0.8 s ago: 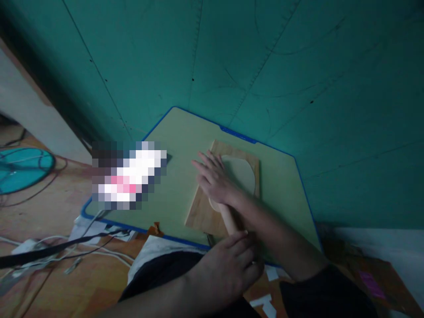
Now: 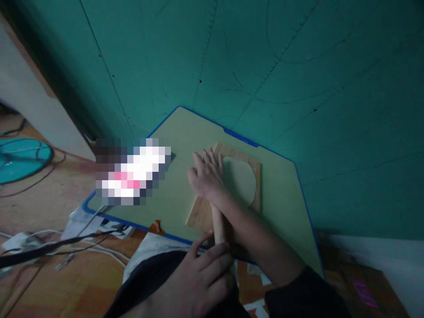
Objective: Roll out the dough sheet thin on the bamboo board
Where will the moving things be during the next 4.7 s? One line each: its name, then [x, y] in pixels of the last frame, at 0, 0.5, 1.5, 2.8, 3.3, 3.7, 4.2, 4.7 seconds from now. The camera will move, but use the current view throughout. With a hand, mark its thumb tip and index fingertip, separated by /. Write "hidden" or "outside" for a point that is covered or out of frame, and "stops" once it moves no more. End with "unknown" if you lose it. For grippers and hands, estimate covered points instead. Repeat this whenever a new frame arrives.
wooden rolling pin: [217, 215] [229, 205] [215, 204] [203, 197] [217, 204] [231, 212] [231, 204] [242, 212]
left hand: [227, 282]/[233, 278] [242, 272]/[239, 270] [194, 249]/[213, 239] [179, 229]/[193, 206] [201, 258]/[231, 239] [251, 306]/[262, 288] [224, 260]/[247, 252] [255, 189]/[260, 185]
right hand: [190, 167]/[191, 152] [227, 171]/[221, 158] [227, 178]/[221, 163] [206, 162]/[201, 150] [220, 175]/[214, 161] [238, 184]/[230, 169] [231, 182]/[227, 167] [203, 267]/[207, 260]

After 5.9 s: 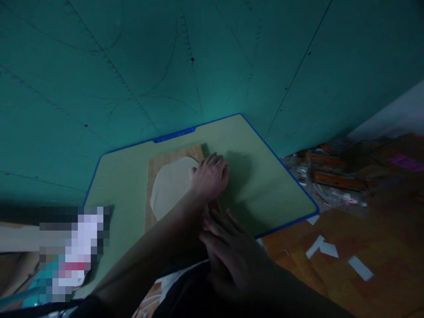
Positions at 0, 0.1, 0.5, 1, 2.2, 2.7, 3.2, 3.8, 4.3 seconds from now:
wooden rolling pin: [212, 206] [207, 205] [188, 212] [195, 209] [200, 170] [194, 190] [185, 180] [169, 175] [174, 185]
left hand: [225, 167]/[226, 167] [220, 169]/[222, 169] [201, 175]/[202, 165] [201, 176]/[203, 171] [192, 157]/[191, 149] [192, 198]/[186, 179] [182, 186]/[182, 177] [157, 208]/[161, 197] [179, 220]/[186, 199]
right hand: [204, 276]/[194, 236] [195, 279]/[189, 241] [174, 280]/[168, 255] [211, 253]/[190, 229] [203, 162]/[208, 154] [208, 192]/[199, 175] [193, 144]/[191, 145] [196, 181]/[190, 166] [188, 155]/[183, 149]

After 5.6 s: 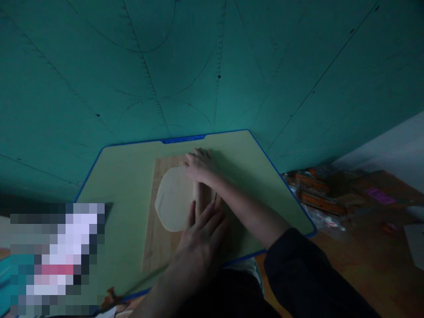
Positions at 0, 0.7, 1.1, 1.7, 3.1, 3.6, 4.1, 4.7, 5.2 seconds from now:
wooden rolling pin: [199, 195] [212, 199] [204, 183] [209, 187] [209, 169] [209, 186] [207, 198] [206, 203] [202, 196]
left hand: [222, 236]/[230, 220] [205, 218]/[200, 195] [193, 174]/[186, 167] [199, 177]/[192, 169] [201, 141]/[199, 145] [199, 178]/[200, 170] [201, 213]/[197, 193] [206, 224]/[195, 197] [201, 209]/[190, 190]
right hand: [185, 160]/[187, 157] [237, 178]/[232, 183] [217, 155]/[216, 154] [228, 174]/[224, 176] [224, 154]/[226, 156] [226, 183]/[224, 174] [223, 187]/[219, 181] [223, 188]/[221, 177] [216, 175]/[215, 174]

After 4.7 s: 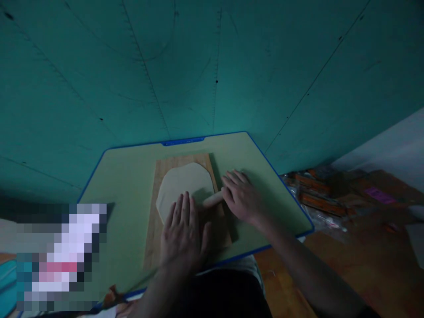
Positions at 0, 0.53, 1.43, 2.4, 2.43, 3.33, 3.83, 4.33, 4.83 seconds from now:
wooden rolling pin: [206, 203] [202, 196] [176, 207] [167, 203] [167, 202] [171, 198] [163, 190] [177, 194] [176, 194]
left hand: [205, 223]/[194, 196] [201, 209]/[190, 190] [159, 249]/[171, 223] [162, 210]/[151, 199] [160, 206]/[150, 197] [173, 218]/[159, 199] [155, 212]/[156, 192] [189, 230]/[196, 212] [202, 228]/[203, 207]
right hand: [222, 188]/[220, 178] [215, 175]/[214, 175] [174, 174]/[171, 171] [175, 184]/[168, 176] [174, 183]/[167, 174] [177, 175]/[173, 170] [153, 160]/[145, 159] [164, 163]/[159, 159] [161, 165]/[153, 162]

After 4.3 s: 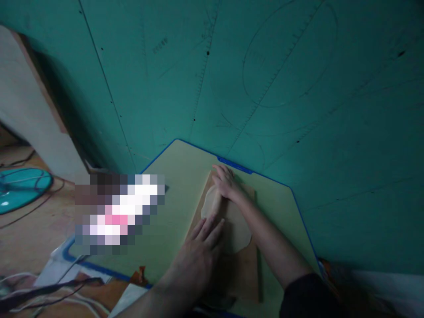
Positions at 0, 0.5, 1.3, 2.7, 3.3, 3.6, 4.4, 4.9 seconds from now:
wooden rolling pin: [215, 208] [216, 208] [207, 208] [212, 210] [224, 219] [221, 223] [226, 228] [202, 219]
left hand: [216, 254]/[226, 238] [235, 262]/[240, 240] [217, 261]/[220, 244] [206, 230]/[209, 208] [222, 264]/[225, 239] [239, 287]/[234, 253] [254, 298]/[255, 270] [204, 264]/[218, 247]
right hand: [215, 174]/[211, 167] [211, 174]/[205, 167] [202, 172]/[199, 166] [212, 189]/[206, 176] [228, 200]/[221, 189] [225, 197]/[220, 190] [234, 197]/[227, 191] [188, 186]/[190, 179]

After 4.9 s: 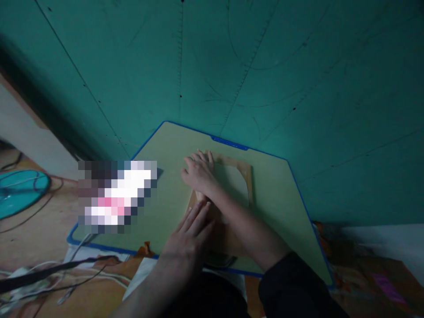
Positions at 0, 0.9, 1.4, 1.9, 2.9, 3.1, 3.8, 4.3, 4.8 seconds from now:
wooden rolling pin: [201, 197] [216, 193] [220, 189] [230, 211] [235, 228] [237, 231] [239, 236] [233, 195] [241, 227]
left hand: [206, 235]/[218, 220] [201, 195]/[202, 183] [223, 196]/[214, 174] [225, 242]/[232, 212] [252, 260]/[240, 216] [248, 258]/[241, 219] [244, 263]/[244, 229] [238, 174]/[231, 171] [243, 226]/[234, 203]
right hand: [184, 168]/[185, 162] [236, 176]/[231, 171] [235, 175]/[233, 165] [253, 208]/[246, 191] [235, 217]/[233, 196] [237, 219]/[234, 200] [245, 242]/[244, 217] [260, 189]/[255, 183] [267, 234]/[256, 222]

